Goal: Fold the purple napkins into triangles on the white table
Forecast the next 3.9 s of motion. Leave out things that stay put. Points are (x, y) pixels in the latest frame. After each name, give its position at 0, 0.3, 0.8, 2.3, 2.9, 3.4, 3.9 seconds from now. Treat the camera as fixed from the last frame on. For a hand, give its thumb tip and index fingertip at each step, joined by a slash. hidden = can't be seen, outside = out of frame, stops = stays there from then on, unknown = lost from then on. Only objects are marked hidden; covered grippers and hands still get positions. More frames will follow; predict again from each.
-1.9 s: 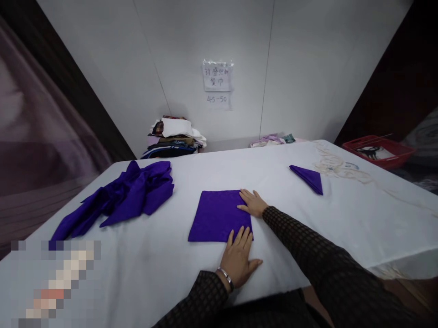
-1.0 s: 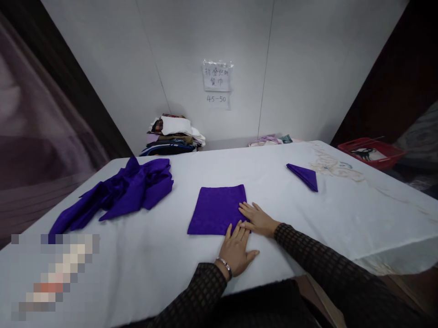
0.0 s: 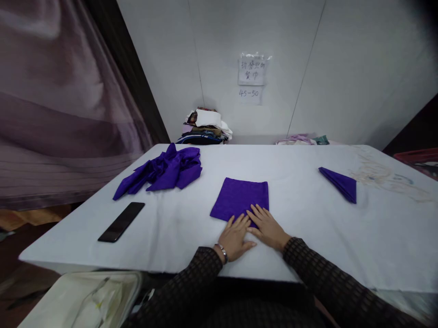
left hand: (255, 244)/(253, 221) (222, 228)/(216, 213) (249, 219)/(246, 204) (237, 199)/(232, 188) (250, 214)/(247, 201) (250, 218)/(248, 204) (253, 219)/(250, 206)
right hand: (248, 229)/(246, 211) (247, 233)/(246, 213) (247, 233)/(244, 215) (247, 232)/(244, 215) (249, 229)/(249, 209) (257, 199)/(259, 190) (264, 197)/(264, 190)

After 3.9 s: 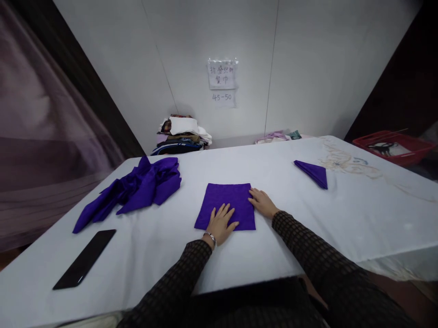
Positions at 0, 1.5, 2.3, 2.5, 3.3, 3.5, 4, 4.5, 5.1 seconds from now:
purple napkin folded into a square: (227, 206) (227, 193) (227, 192) (226, 193) (236, 207) stops
left hand: (239, 223)/(236, 210) (220, 218)/(221, 214) (217, 219)/(220, 219) (215, 218)/(217, 220) (232, 220)/(229, 206) (232, 220)/(229, 206) (232, 221)/(229, 207) (230, 193)/(222, 186) (219, 193)/(211, 188)
right hand: (248, 199)/(247, 191) (258, 197)/(253, 194) (257, 197)/(255, 199) (258, 200)/(257, 203) (267, 225)/(262, 227) (231, 212)/(226, 202) (239, 199)/(239, 188) unknown

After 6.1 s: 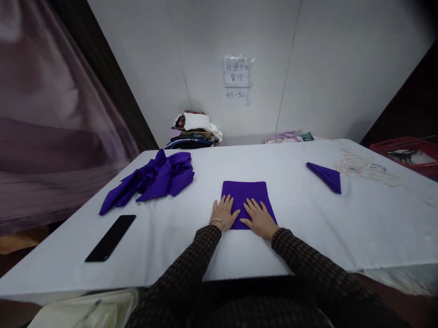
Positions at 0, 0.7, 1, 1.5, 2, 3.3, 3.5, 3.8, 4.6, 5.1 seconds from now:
left hand: (239, 210)/(233, 199) (246, 218)/(239, 202) (236, 216)/(230, 203) (237, 195)/(230, 185) (233, 187)/(227, 181) (223, 220)/(232, 215) (219, 217)/(228, 211) (238, 224)/(245, 218) (232, 222)/(237, 217) (218, 221)/(224, 215)

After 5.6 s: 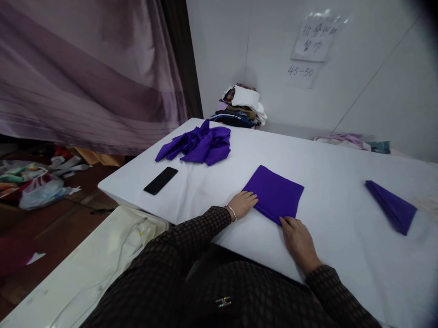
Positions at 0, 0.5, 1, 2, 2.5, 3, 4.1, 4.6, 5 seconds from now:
left hand: (252, 204)/(258, 201) (244, 201)/(253, 198) (269, 216)/(275, 213) (268, 215)/(273, 214) (267, 215)/(272, 214) (269, 216)/(273, 215) (248, 202)/(255, 201) (240, 200)/(248, 198) (258, 209)/(264, 207)
right hand: (285, 227)/(279, 218) (285, 225)/(278, 219) (284, 224)/(279, 219) (286, 227)/(281, 222) (288, 230)/(283, 217) (275, 219)/(272, 216) (279, 221)/(274, 217) stops

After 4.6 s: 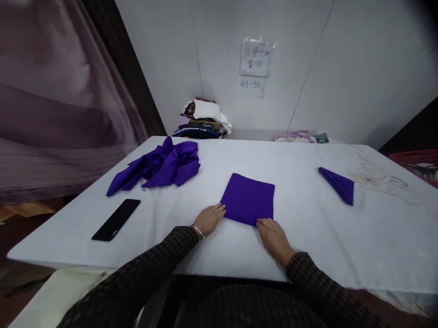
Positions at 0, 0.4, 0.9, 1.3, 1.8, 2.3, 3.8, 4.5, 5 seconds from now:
left hand: (219, 216)/(227, 212) (239, 220)/(245, 217) (221, 218)/(229, 213) (247, 224)/(253, 220) (217, 216)/(225, 212) (243, 210)/(243, 199) (244, 180)/(237, 172) (242, 198)/(237, 185) (227, 194)/(223, 187)
right hand: (262, 228)/(255, 225) (261, 227)/(255, 225) (261, 227)/(255, 225) (261, 227)/(255, 225) (261, 227)/(255, 225) (261, 232)/(254, 225) (242, 219)/(244, 200) stops

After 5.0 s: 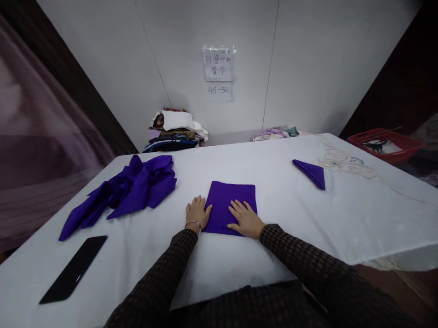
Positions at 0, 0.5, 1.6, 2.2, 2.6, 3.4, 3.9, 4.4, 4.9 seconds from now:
left hand: (210, 205)/(205, 198) (209, 218)/(206, 208) (200, 221)/(211, 215) (247, 218)/(247, 218) (244, 214)/(243, 215) (245, 215)/(242, 220) (241, 208)/(243, 213) (246, 210)/(247, 210) (249, 212)/(251, 212)
right hand: (227, 228)/(228, 208) (252, 190)/(252, 184) (260, 216)/(261, 216) (251, 209)/(251, 214) (253, 207)/(245, 197) (247, 208)/(244, 208) (249, 208)/(248, 210) (256, 211)/(254, 212) (257, 212)/(256, 214)

